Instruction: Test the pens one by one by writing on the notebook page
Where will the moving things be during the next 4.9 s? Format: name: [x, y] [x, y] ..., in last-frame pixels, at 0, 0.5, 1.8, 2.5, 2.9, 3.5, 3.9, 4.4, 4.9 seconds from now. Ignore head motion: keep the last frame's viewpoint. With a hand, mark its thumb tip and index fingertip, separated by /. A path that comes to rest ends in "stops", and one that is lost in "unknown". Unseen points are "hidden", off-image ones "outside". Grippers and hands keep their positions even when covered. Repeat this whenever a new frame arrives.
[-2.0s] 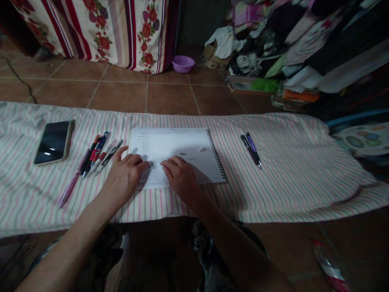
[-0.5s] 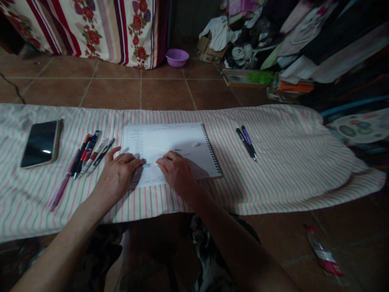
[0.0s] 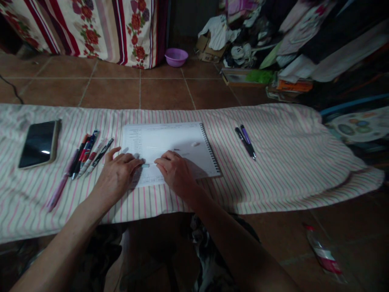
left hand: [138, 166]/[144, 163] [138, 165]/[144, 164] [139, 166]/[142, 163] [137, 168]/[143, 163] [141, 172]/[146, 162] [148, 170]/[149, 162] [149, 169]/[150, 162] [149, 167]/[150, 163] [144, 164]/[147, 165]

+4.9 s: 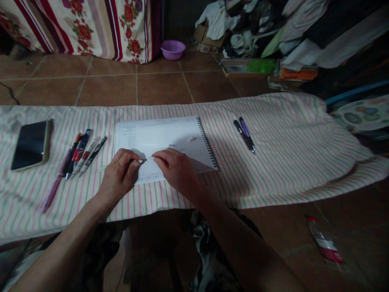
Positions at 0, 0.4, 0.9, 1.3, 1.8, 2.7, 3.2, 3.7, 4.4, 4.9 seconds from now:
white ink refill: [158, 144] [158, 144] [158, 144] [158, 144] [158, 144] [158, 144] [158, 144] [158, 144] [155, 143] [150, 138]
left hand: [137, 161]/[140, 162] [133, 161]/[136, 162] [135, 162]/[137, 163] [136, 162]/[138, 162] [137, 162]/[138, 162] [144, 163]/[144, 161] [144, 162]/[144, 161] [144, 163]/[144, 160] [139, 162]/[140, 160] [139, 161]/[139, 160]
right hand: [155, 158]/[152, 159] [151, 160]/[146, 159] [151, 161]/[145, 160] [151, 161]/[146, 160] [151, 161]/[146, 161] [148, 162]/[144, 161] [148, 162]/[143, 158] [167, 148]/[162, 145] [166, 145]/[165, 146] [160, 146]/[154, 145]

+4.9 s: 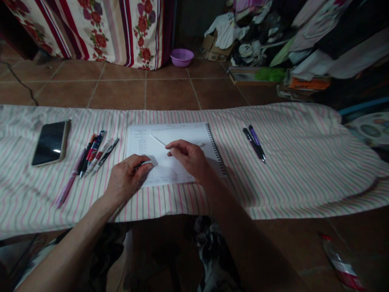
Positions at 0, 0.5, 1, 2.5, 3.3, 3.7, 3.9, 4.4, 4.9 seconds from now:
white ink refill: [162, 143] [165, 143] [173, 147] [174, 153] [170, 155] [169, 156] [169, 156] [168, 156] [164, 157]
right hand: [171, 150]/[165, 149] [180, 141]/[170, 138] [187, 135]/[182, 137] [180, 144]/[178, 144] [176, 147]/[176, 146] [176, 148]/[174, 148] [176, 148]/[175, 147] [176, 148]/[174, 148] [169, 152]/[167, 152]

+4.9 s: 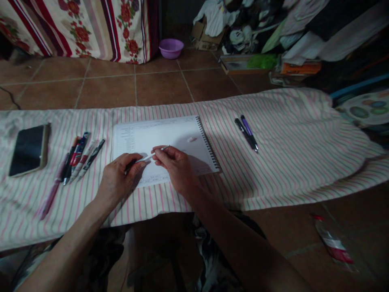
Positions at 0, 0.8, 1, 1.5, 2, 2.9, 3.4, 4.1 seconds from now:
pale green pen barrel: [139, 161] [139, 157] [141, 157] [141, 157] [144, 156] [147, 157] stops
small pen spring: hidden hidden hidden [181, 151] [181, 151] [181, 151] [167, 152] [157, 156]
left hand: [145, 162]/[143, 159] [145, 159]/[146, 156] [145, 159]/[146, 156] [144, 159]/[146, 156] [145, 159]/[147, 157] [148, 160]/[149, 157] [150, 160]/[150, 156] [150, 162]/[150, 159]
right hand: [156, 150]/[154, 150] [150, 154]/[149, 147] [153, 152]/[153, 149] [196, 139]/[189, 134] [193, 142]/[188, 138] [184, 148]/[180, 145] [169, 155]/[167, 150] [159, 158]/[154, 155]

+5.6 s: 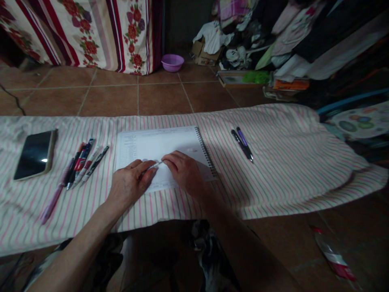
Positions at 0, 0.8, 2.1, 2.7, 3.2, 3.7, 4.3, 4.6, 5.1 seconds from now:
clear pen tip cone: [191, 149] [182, 153] [175, 160] [169, 162] [168, 162] [166, 163] stops
right hand: [165, 160]/[160, 162] [179, 158]/[175, 153] [177, 161]/[175, 161] [172, 161]/[169, 163] [171, 162]/[168, 163] [169, 163]/[166, 164] stops

